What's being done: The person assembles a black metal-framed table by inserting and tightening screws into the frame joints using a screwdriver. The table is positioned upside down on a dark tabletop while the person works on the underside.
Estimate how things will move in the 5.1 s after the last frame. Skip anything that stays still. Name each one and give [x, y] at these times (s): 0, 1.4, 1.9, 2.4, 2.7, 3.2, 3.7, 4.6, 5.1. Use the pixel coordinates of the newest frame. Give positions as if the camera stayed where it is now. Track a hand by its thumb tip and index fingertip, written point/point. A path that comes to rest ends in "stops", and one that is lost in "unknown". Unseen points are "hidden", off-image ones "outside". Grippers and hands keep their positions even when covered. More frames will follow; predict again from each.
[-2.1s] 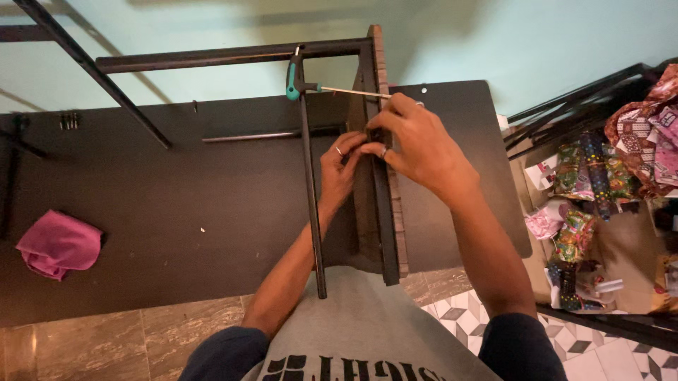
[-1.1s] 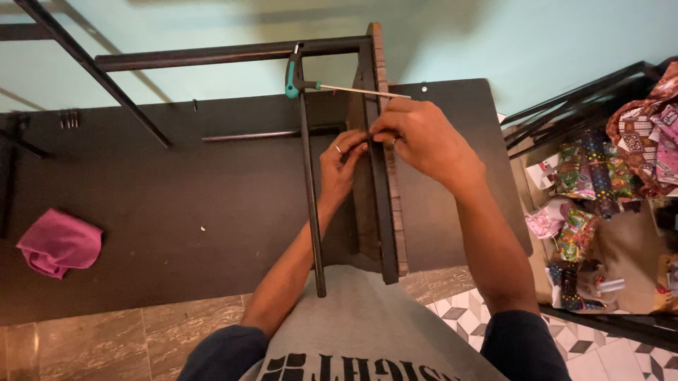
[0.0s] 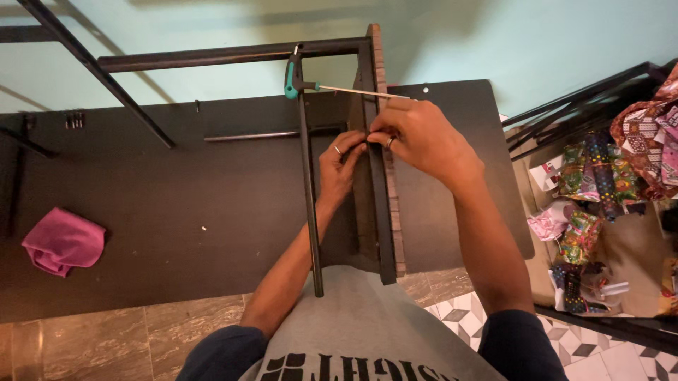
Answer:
thin black metal rod: hidden hidden hidden hidden hidden [351, 164] [338, 156] [283, 212] [220, 195]
small metal screw: hidden hidden [367, 122] [368, 124] [366, 122] [368, 124] [369, 120] [373, 205] [199, 234]
left hand: [363, 146]/[363, 136] [363, 145]/[365, 135] [363, 145]/[364, 134] [364, 145]/[364, 133] [363, 145]/[364, 133] [362, 157]/[359, 143] [343, 150]/[341, 139] [282, 199]/[285, 198] [229, 201]/[223, 195]
right hand: [372, 137]/[374, 126] [377, 137]/[365, 123] [384, 113]/[377, 104] [380, 117]/[382, 108] [377, 118]/[376, 110] [379, 120]/[378, 113] [381, 122]/[382, 115] [362, 213]/[357, 200] [196, 245]/[186, 238]

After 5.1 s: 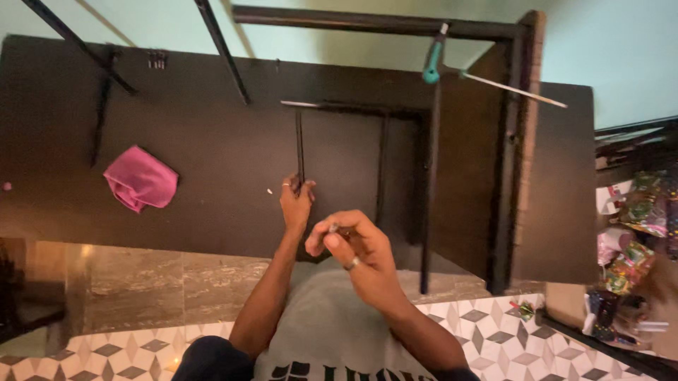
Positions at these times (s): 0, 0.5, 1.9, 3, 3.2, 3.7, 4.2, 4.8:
thin black metal rod: [301, 175] [268, 151] [269, 106] [268, 117] stops
small metal screw: [335, 228] [208, 156] [255, 88] [270, 63] [272, 58] [270, 63] [281, 64] hidden
left hand: [308, 182]/[301, 174] [280, 161]/[274, 163] [281, 135]/[273, 123] [278, 141]/[274, 138] [279, 143]/[274, 139] [284, 142]/[274, 134] [293, 147]/[279, 135] [290, 125]/[288, 116]
right hand: [330, 238]/[322, 230] [276, 202]/[270, 194] [288, 120]/[289, 115] [302, 88]/[302, 85] [299, 88]/[313, 80] [297, 95]/[299, 87] [309, 94]/[317, 87] [311, 94]/[310, 82]

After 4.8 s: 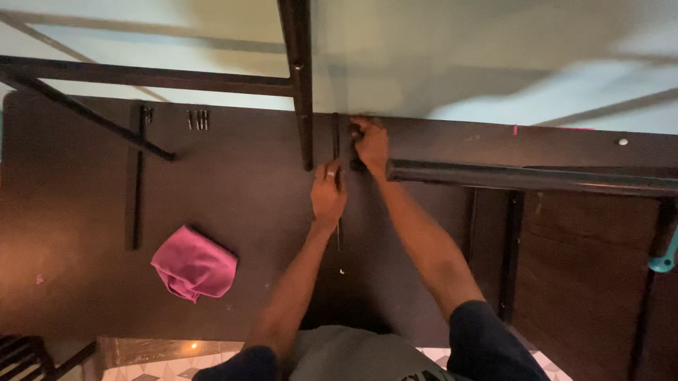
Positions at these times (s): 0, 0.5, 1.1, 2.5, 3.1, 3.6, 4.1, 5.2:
teal-handled hex screwdriver: [663, 259] [663, 259] [663, 259] [663, 259] [663, 259] [663, 259] [589, 218] [477, 364]
left hand: [341, 174]/[338, 164] [342, 144]/[340, 137] [343, 129]/[337, 135] [385, 239]/[378, 240] [484, 261]/[486, 252] [529, 260]/[519, 248] [542, 198]/[558, 181] [473, 358]/[454, 327]
right hand: [356, 132]/[355, 119] [368, 134]/[368, 123] [364, 138]/[364, 136] [391, 233]/[388, 226] [415, 265]/[412, 258] [445, 289]/[444, 268] [475, 284]/[514, 256] [440, 323]/[439, 303]

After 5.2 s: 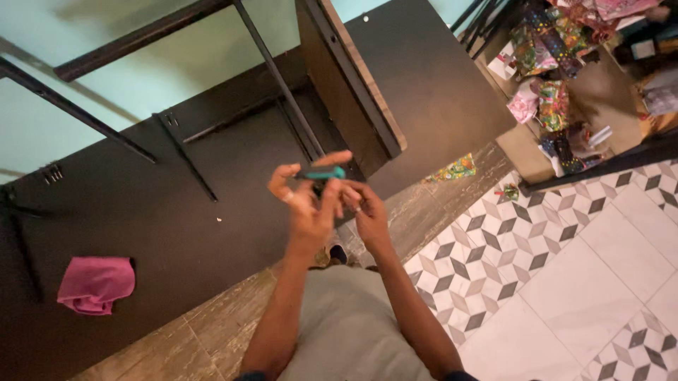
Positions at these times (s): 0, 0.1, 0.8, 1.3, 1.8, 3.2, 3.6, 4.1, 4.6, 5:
teal-handled hex screwdriver: [326, 176] [340, 190] [362, 187] [344, 156] [335, 144] [326, 141] [330, 145] [333, 143] [333, 139] [337, 139]
left hand: [335, 181]/[296, 158] [347, 192]/[302, 163] [359, 182]/[362, 167] [323, 148]/[347, 130] [325, 125]/[350, 125] [332, 121]/[350, 120] [333, 122]/[349, 121] [336, 121]/[350, 120] stops
right hand: [351, 198]/[345, 185] [355, 204]/[350, 194] [367, 210]/[364, 220] [359, 180]/[350, 177] [348, 174]/[346, 171] [352, 164]/[341, 166] [358, 131]/[373, 100] [358, 139]/[373, 98] [359, 139]/[376, 98] [350, 155]/[368, 113]

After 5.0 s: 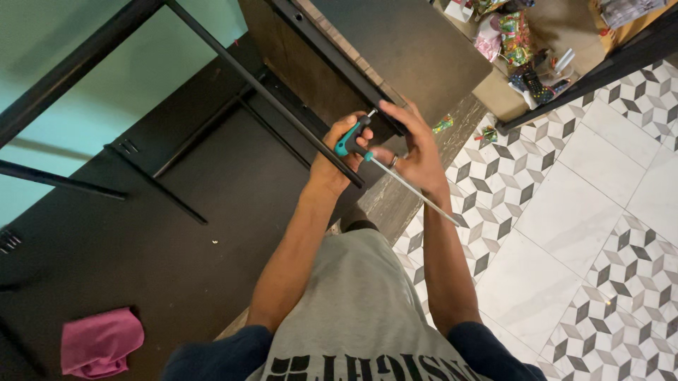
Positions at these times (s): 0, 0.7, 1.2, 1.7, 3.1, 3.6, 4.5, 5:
teal-handled hex screwdriver: [360, 149] [359, 151] [357, 151] [354, 148] [341, 136] [339, 134] [336, 139] [348, 150]
left hand: [350, 118]/[362, 115] [350, 134]/[353, 121] [365, 159]/[350, 123] [360, 153]/[346, 121] [365, 156]/[339, 158] [346, 144]/[316, 117] [350, 143]/[322, 121] [349, 146]/[342, 156]
right hand: [370, 157]/[382, 106] [359, 170]/[370, 141] [358, 170]/[397, 103] [355, 163]/[395, 104] [366, 147]/[359, 127] [373, 148]/[359, 123] [359, 141]/[357, 121] [370, 135]/[385, 101]

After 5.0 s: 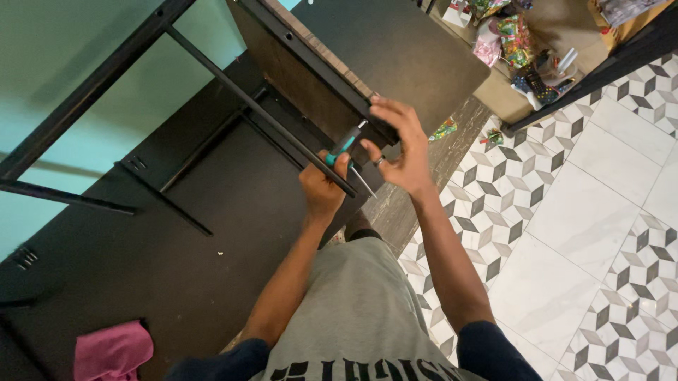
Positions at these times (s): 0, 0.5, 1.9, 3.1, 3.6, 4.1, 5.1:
teal-handled hex screwdriver: [343, 157] [353, 160] [356, 157] [353, 155] [340, 148] [344, 151] [353, 168]
left hand: [344, 153]/[338, 163] [351, 160]/[354, 172] [357, 162]/[342, 143] [357, 160]/[347, 155] [354, 159]/[331, 152] [348, 155]/[340, 155] [349, 170]/[342, 145]
right hand: [363, 141]/[374, 108] [366, 152]/[377, 118] [365, 178]/[379, 159] [367, 152]/[364, 135] [373, 147]/[360, 133] [362, 146]/[354, 137] [375, 177]/[372, 174]

